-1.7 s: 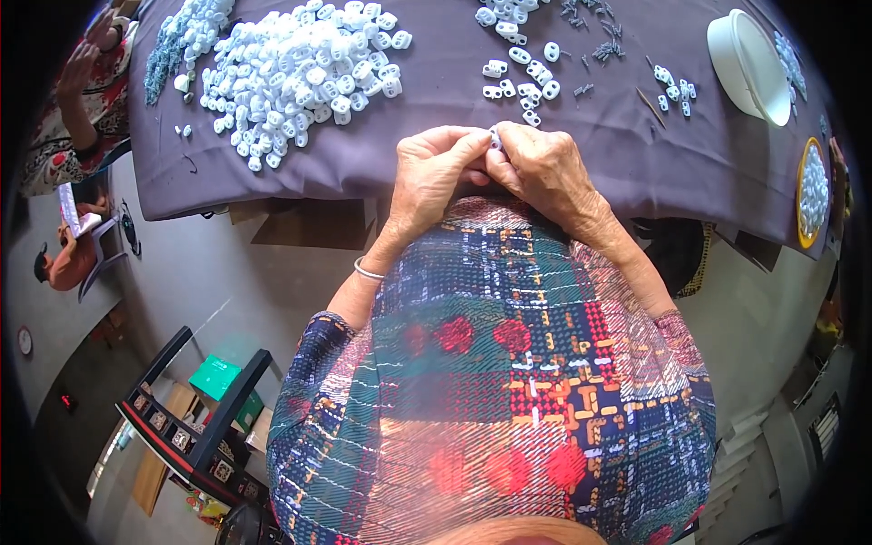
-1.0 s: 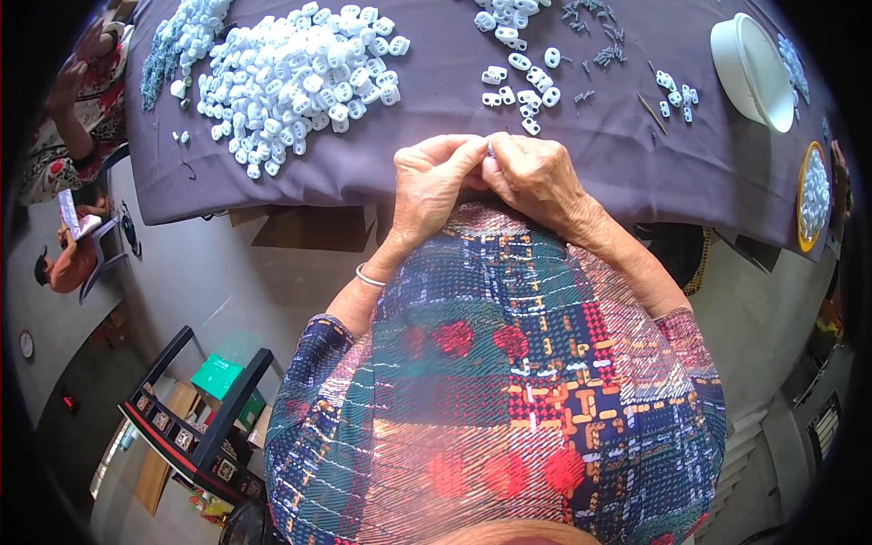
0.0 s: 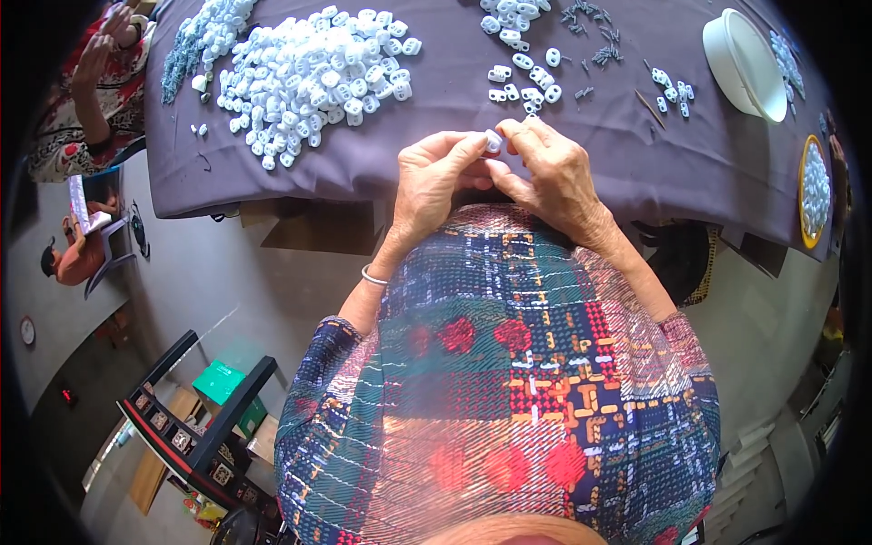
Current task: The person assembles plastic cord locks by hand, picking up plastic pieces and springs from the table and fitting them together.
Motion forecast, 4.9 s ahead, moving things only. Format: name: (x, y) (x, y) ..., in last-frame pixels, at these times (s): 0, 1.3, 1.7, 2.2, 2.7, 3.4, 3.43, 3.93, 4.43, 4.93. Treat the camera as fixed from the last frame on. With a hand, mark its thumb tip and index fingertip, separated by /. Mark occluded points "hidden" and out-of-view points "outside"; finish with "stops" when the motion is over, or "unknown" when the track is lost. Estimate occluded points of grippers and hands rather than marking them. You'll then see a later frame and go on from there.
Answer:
small white cord lock plunger: (511, 91) (511, 91) (507, 98) (502, 107) (497, 116) (501, 114) (503, 111) (510, 130) (526, 136) (611, 114)
left hand: (474, 137)/(487, 139) (328, 43)/(319, 32) (499, 88)/(492, 71) (481, 107)/(479, 98) (488, 128)/(487, 118) (486, 121)/(483, 107) (485, 122)/(485, 112) (497, 136)/(506, 137) (515, 143)/(517, 142) (551, 118)/(554, 102)
right hand: (495, 162)/(503, 128) (577, 95)/(577, 87) (576, 94)/(578, 85) (577, 120)/(573, 104) (572, 120)/(569, 107) (511, 130)/(511, 115) (515, 128)/(514, 114) (518, 142)/(516, 128) (529, 141)/(526, 140) (605, 121)/(605, 119)

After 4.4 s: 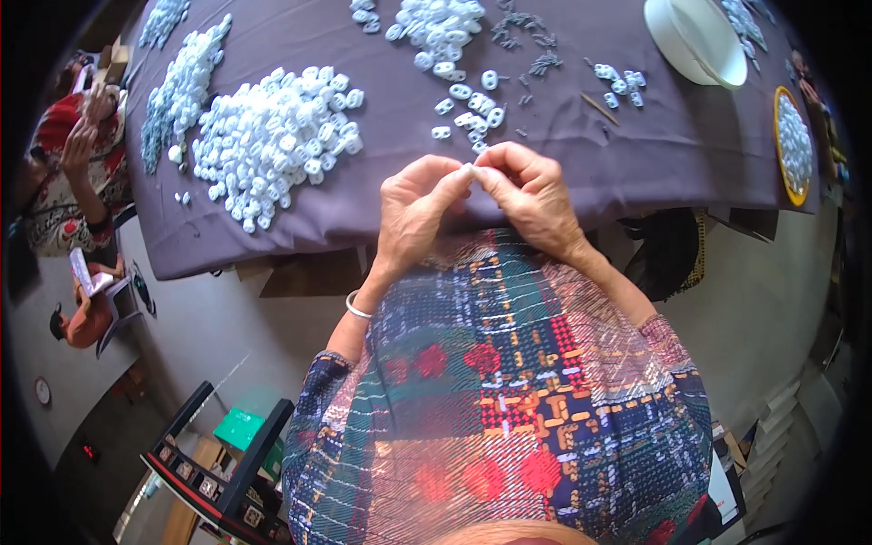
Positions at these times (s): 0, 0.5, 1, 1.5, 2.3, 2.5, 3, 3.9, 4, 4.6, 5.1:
small white cord lock plunger: (470, 168) (551, 126) (527, 142) (487, 163) (481, 173) (480, 171) (477, 167) stops
small dark metal spring: hidden (503, 131) (506, 141) (480, 164) hidden hidden hidden hidden hidden hidden hidden
left hand: (464, 175)/(468, 172) (498, 140)/(497, 125) (496, 143)/(492, 137) (476, 170)/(468, 155) (469, 178)/(465, 163) (467, 178)/(468, 169) (466, 174)/(471, 169) (465, 172)/(472, 170) stops
right hand: (477, 170)/(475, 169) (552, 132)/(553, 129) (534, 143)/(534, 143) (496, 164)/(493, 162) (485, 177)/(486, 177) (483, 170)/(482, 171) (481, 167)/(479, 168) stops

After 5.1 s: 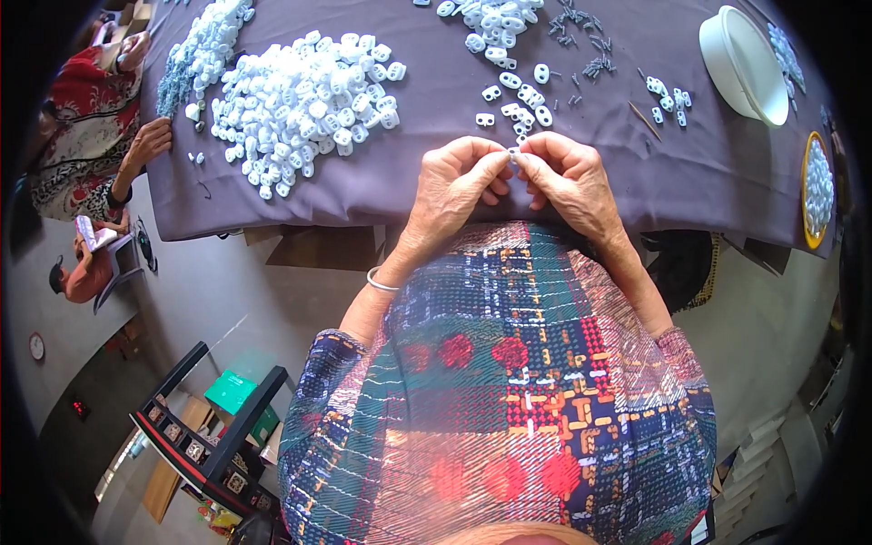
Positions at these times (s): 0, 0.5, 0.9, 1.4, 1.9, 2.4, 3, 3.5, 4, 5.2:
small white cord lock plunger: (514, 154) (509, 155) (512, 155) (573, 123) (580, 121) (585, 122) (537, 153) (513, 162) hidden (502, 173)
white oval cord lock housing: (544, 116) (544, 116) (544, 116) (542, 114) (469, 150) (475, 144) (491, 161) (491, 170) (494, 174) (495, 176)
small dark metal spring: hidden hidden hidden (563, 123) (570, 123) (575, 123) (525, 157) (504, 166) hidden hidden
left hand: (504, 157)/(507, 157) (500, 159)/(503, 159) (502, 162)/(503, 160) (543, 126)/(531, 110) (450, 163)/(459, 155) (477, 154)/(462, 143) (477, 161)/(482, 150) (478, 171)/(485, 161) (478, 177)/(485, 163) (486, 180)/(487, 169)
right hand: (518, 156)/(514, 156) (518, 159)/(515, 160) (521, 159)/(516, 158) (578, 124)/(573, 126) (582, 126)/(577, 124) (587, 125)/(582, 123) (545, 155)/(541, 156) (519, 165)/(518, 164) unknown

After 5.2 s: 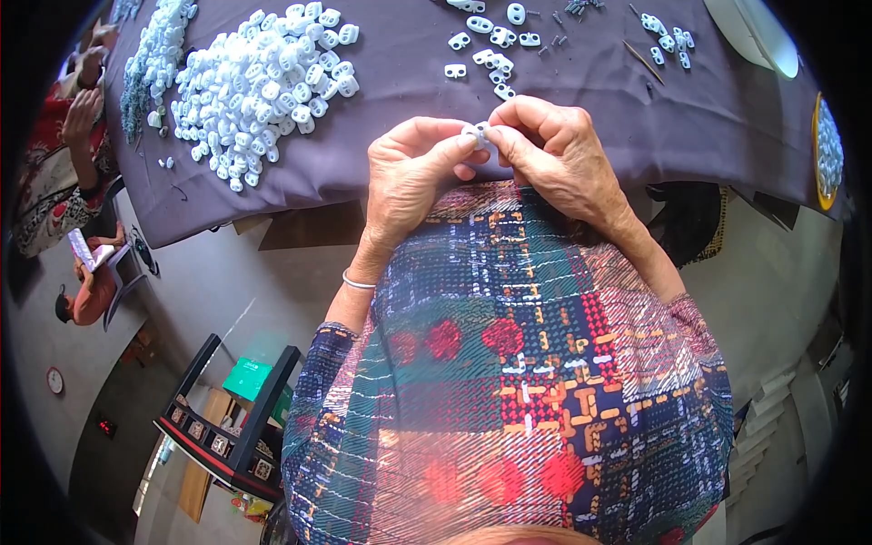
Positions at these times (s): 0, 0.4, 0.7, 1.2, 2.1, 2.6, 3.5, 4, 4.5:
left hand: (464, 139)/(466, 126) (467, 139)/(470, 129) (470, 140)/(470, 128) (473, 135)/(471, 126) (459, 127)/(462, 118) (460, 128)/(465, 128) (303, 52)/(294, 42) (444, 81)/(434, 64) (463, 80)/(457, 64)
right hand: (492, 129)/(490, 129) (492, 130)/(491, 134) (491, 132)/(490, 136) (486, 129)/(484, 135) (480, 142)/(494, 124) (479, 148)/(495, 140) (570, 29)/(570, 21) (550, 37)/(552, 30) (520, 21)/(519, 8)

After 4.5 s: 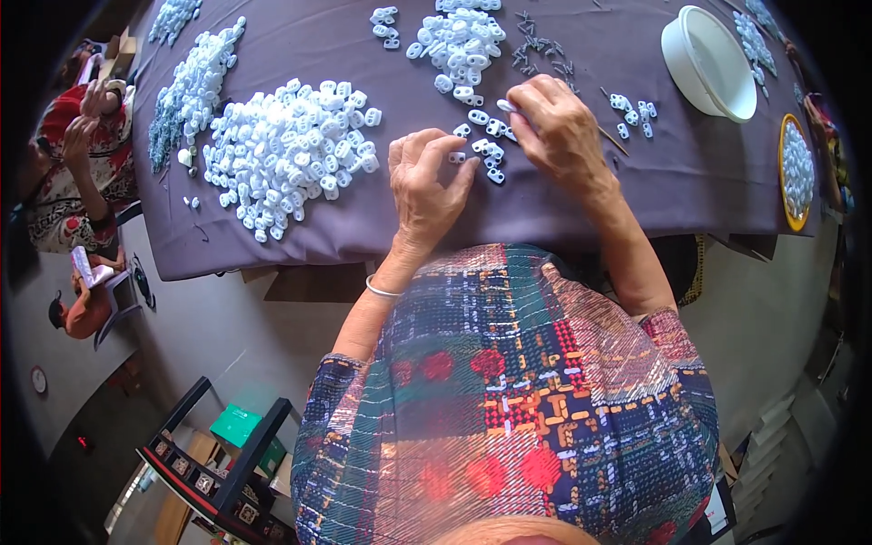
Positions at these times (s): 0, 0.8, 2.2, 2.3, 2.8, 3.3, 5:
white oval cord lock housing: (507, 106) (461, 189) (438, 153) stops
small white cord lock plunger: (456, 157) (456, 157) (445, 165) (444, 165) (466, 170) (490, 176) (483, 196)
small dark metal spring: hidden hidden hidden hidden hidden (477, 184) (476, 203)
left hand: (466, 160)/(462, 147) (453, 186)/(460, 183) (434, 164)/(429, 158) (431, 167)/(432, 161) (460, 180)/(454, 164) (466, 188)/(458, 162) (465, 205)/(465, 182)
right hand: (515, 110)/(515, 98) (513, 166)/(513, 158) (479, 191)/(473, 184) (482, 187)/(473, 180) (481, 182)/(479, 167) (497, 176)/(487, 165) (491, 196)/(488, 193)

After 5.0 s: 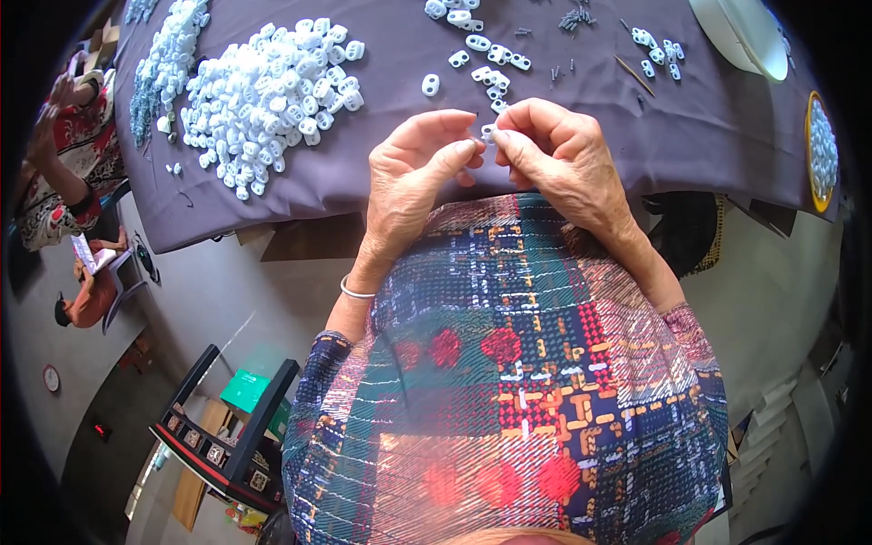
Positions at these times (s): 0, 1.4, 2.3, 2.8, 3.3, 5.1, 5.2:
white oval cord lock housing: (431, 84) (431, 84) (431, 84) (431, 84) (431, 84) (439, 102) (452, 115)
small white cord lock plunger: (489, 132) (487, 134) (483, 131) (486, 123) (489, 125) (510, 105) (511, 107)
left hand: (468, 145)/(467, 119) (467, 135)/(475, 135) (473, 137)/(476, 137) (467, 131)/(474, 129) (479, 134)/(484, 130) (436, 112)/(433, 100) (440, 130)/(441, 125)
right hand: (499, 133)/(495, 130) (494, 135)/(493, 139) (489, 134)/(486, 136) (494, 127)/(488, 130) (495, 126)/(490, 133) (515, 104)/(508, 108) (516, 107)/(509, 112)

